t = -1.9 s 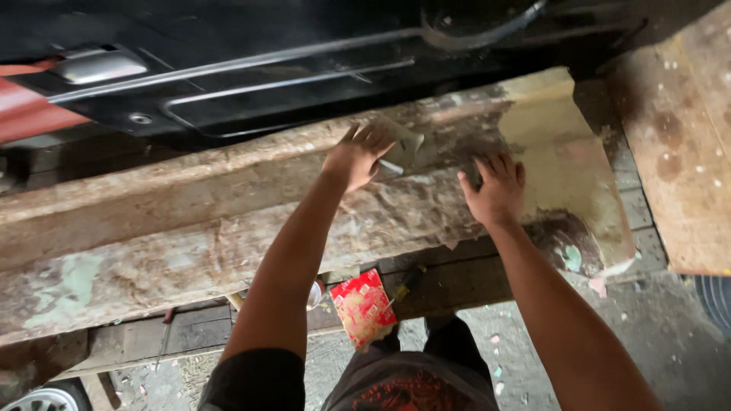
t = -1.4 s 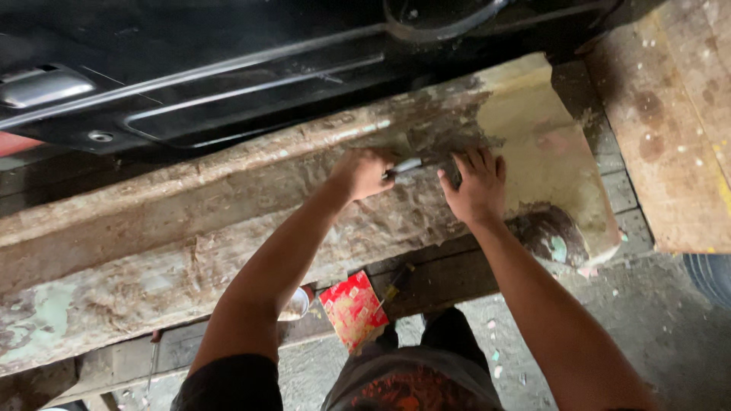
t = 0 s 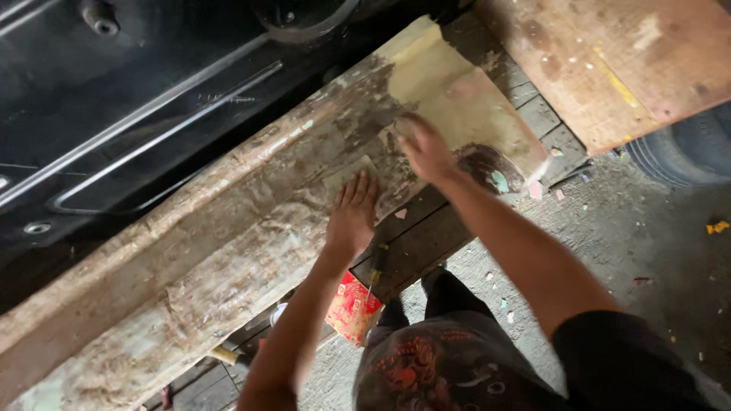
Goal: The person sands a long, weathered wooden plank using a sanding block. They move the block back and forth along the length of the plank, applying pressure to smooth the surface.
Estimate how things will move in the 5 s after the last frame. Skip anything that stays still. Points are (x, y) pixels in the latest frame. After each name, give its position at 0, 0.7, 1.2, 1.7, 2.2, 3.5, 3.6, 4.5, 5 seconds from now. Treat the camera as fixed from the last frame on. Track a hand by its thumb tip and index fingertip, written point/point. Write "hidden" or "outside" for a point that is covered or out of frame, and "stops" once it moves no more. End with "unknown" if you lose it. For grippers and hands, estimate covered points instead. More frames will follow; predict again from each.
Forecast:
folded sandpaper sheet: (352, 179) (432, 137) (535, 141) (561, 172) (574, 143) (564, 98) (582, 94) (552, 128) (590, 101)
small white stick: (402, 129) (624, 135) hidden hidden hidden hidden hidden hidden hidden
left hand: (373, 207)/(373, 174) (452, 154)/(447, 129) (531, 175)/(537, 141) (556, 202)/(553, 164) (579, 174)/(578, 142) (467, 129)/(436, 121) (459, 130)/(429, 126) (457, 135)/(424, 124) (464, 129)/(429, 120)
right hand: (405, 137)/(405, 117) (616, 153)/(610, 127) (632, 137)/(619, 121) (625, 125)/(609, 105) (563, 142)/(552, 142) (551, 133)/(534, 98) (561, 119)/(551, 85) (548, 132)/(533, 131) (585, 121)/(566, 113)

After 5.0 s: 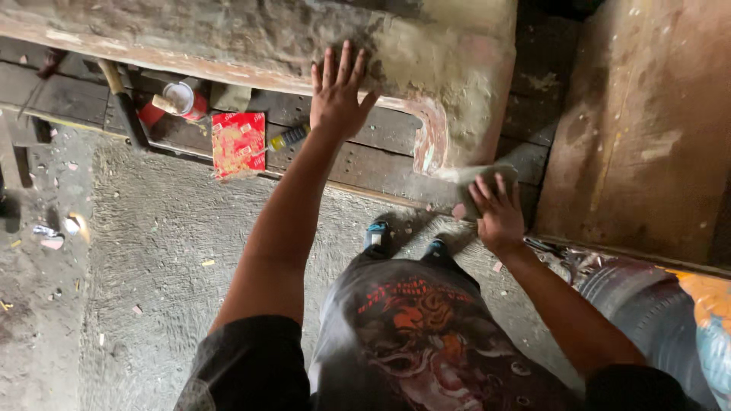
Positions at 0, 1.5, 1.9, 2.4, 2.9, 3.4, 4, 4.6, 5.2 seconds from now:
folded sandpaper sheet: (485, 186) (481, 172) (472, 208) (445, 196) (411, 183) (403, 176) (401, 183) (389, 171) (388, 175)
left hand: (378, 86)/(362, 43) (382, 95)/(370, 41) (384, 98)/(371, 41) (418, 123)/(434, 76) (436, 115)/(459, 75) (428, 116)/(452, 78) (327, 77)/(356, 32) (327, 71)/(357, 27) (318, 72)/(348, 27)
right hand: (475, 206)/(468, 182) (470, 177)/(465, 163) (476, 210)/(477, 204) (457, 192)/(454, 180) (415, 187)/(410, 175) (411, 187)/(403, 180) (404, 180)/(398, 171) (396, 174)/(391, 162) (404, 172)/(402, 157)

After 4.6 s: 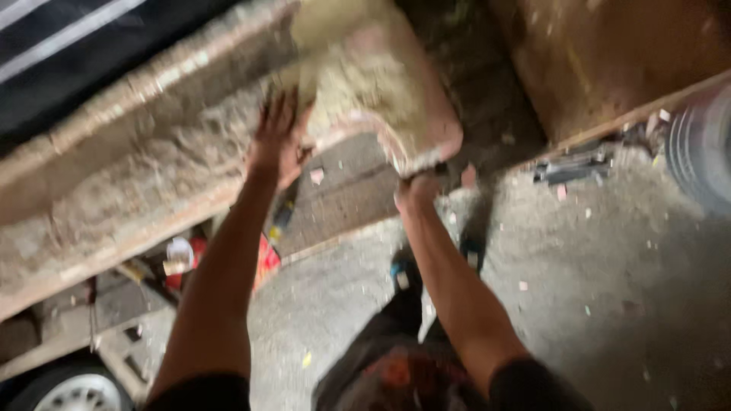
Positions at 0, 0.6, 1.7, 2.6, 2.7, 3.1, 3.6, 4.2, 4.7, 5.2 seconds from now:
folded sandpaper sheet: (424, 174) (425, 178) (409, 184) (433, 195) (427, 194) (417, 198) (426, 192) (450, 188) (452, 194) (434, 154)
left hand: (316, 150)/(311, 102) (311, 156)/(305, 109) (325, 164)/(322, 111) (333, 165)/(331, 114) (335, 167)/(333, 116) (340, 166)/(333, 110) (343, 164)/(335, 109) (341, 164)/(334, 109) (338, 168)/(325, 112) (322, 149)/(308, 111)
right hand: (432, 171)/(420, 165) (436, 166)/(425, 155) (415, 173)/(419, 162) (436, 183)/(428, 172) (435, 177)/(429, 164) (427, 181)/(424, 176) (436, 186)/(440, 178) (452, 185)/(460, 175) (459, 197)/(444, 208) (405, 175)/(410, 141)

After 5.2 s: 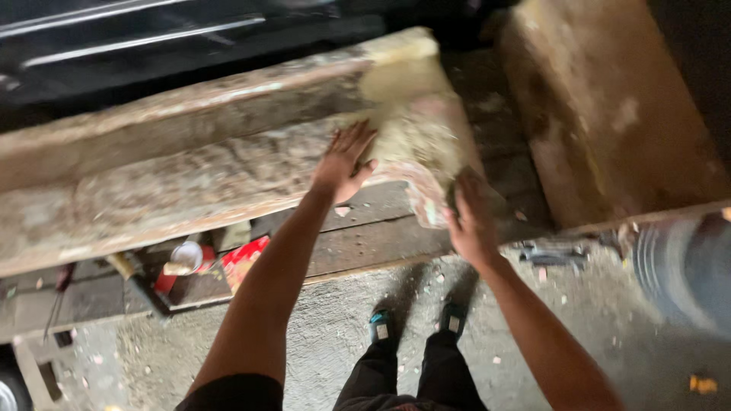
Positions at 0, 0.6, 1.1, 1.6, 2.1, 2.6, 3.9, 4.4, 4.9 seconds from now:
folded sandpaper sheet: (477, 194) (337, 115) (280, 144) (314, 123) (230, 143) (195, 154) (223, 170) (226, 156) (186, 168)
left hand: (378, 165)/(375, 130) (279, 167)/(259, 132) (273, 173)/(257, 127) (323, 157)/(316, 106) (258, 160)/(240, 133) (228, 174)/(204, 152) (231, 185)/(210, 159) (231, 181)/(213, 151) (204, 190)/(182, 165)
right hand: (446, 207)/(459, 178) (343, 151)/(328, 128) (292, 178)/(274, 143) (320, 106)/(314, 80) (320, 103)/(316, 81) (261, 128)/(272, 102) (241, 138)/(252, 114) (242, 132)/(251, 109) (250, 130)/(256, 107)

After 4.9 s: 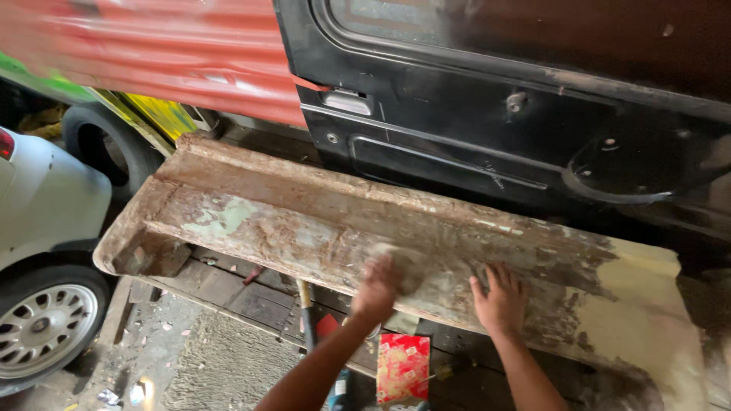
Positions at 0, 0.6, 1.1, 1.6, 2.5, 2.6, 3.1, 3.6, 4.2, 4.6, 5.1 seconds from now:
folded sandpaper sheet: (389, 263) (324, 253) (334, 247) (354, 265) (316, 236) (358, 260) (329, 232) (339, 216) (323, 256) (272, 226) (226, 193)
left hand: (388, 288)/(390, 259) (332, 279)/(329, 250) (323, 274)/(337, 248) (330, 283)/(349, 261) (312, 263)/(311, 233) (343, 284)/(347, 254) (332, 256)/(327, 227) (335, 241)/(338, 221) (316, 279)/(316, 254) (262, 249)/(267, 223) (218, 214)/(220, 192)
right hand: (475, 278)/(490, 264) (401, 267)/(418, 254) (399, 267)/(418, 254) (400, 265)/(419, 256) (403, 258)/(420, 248) (400, 260)/(416, 250) (396, 264)/(414, 254) (400, 260)/(417, 251) (410, 265)/(426, 255) (400, 264)/(418, 255) (287, 232)/(299, 219)

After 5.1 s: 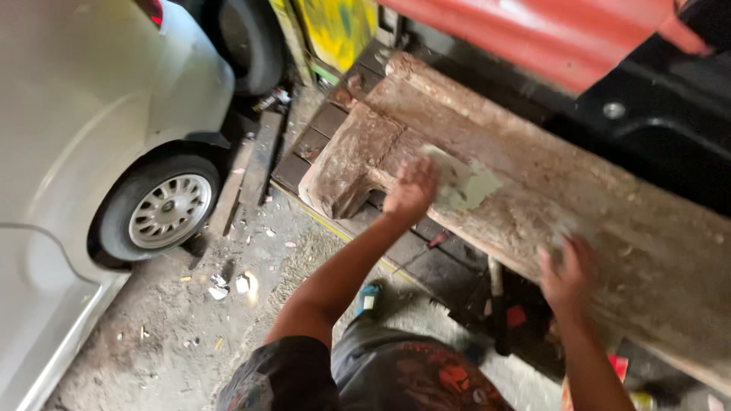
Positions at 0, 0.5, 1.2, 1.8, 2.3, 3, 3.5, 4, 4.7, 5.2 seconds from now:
folded sandpaper sheet: (437, 169) (454, 172) (422, 144) (444, 146) (375, 53) (412, 41) (374, 51) (368, 73) (331, 55) (362, 55)
left hand: (422, 193)/(428, 166) (442, 201)/(454, 167) (421, 165)/(438, 140) (440, 169)/(459, 150) (354, 80)/(382, 47) (398, 59)/(419, 34) (366, 69)/(387, 48) (354, 93)/(377, 67) (330, 72)/(335, 55) (356, 75)/(365, 60)
right hand: (542, 251)/(561, 238) (490, 188)/(512, 175) (491, 188)/(510, 175) (487, 191)/(512, 175) (477, 186)/(507, 176) (499, 156)/(534, 158) (420, 64)/(420, 80) (423, 71)/(412, 88) (386, 70)/(424, 53) (429, 118)/(449, 112)

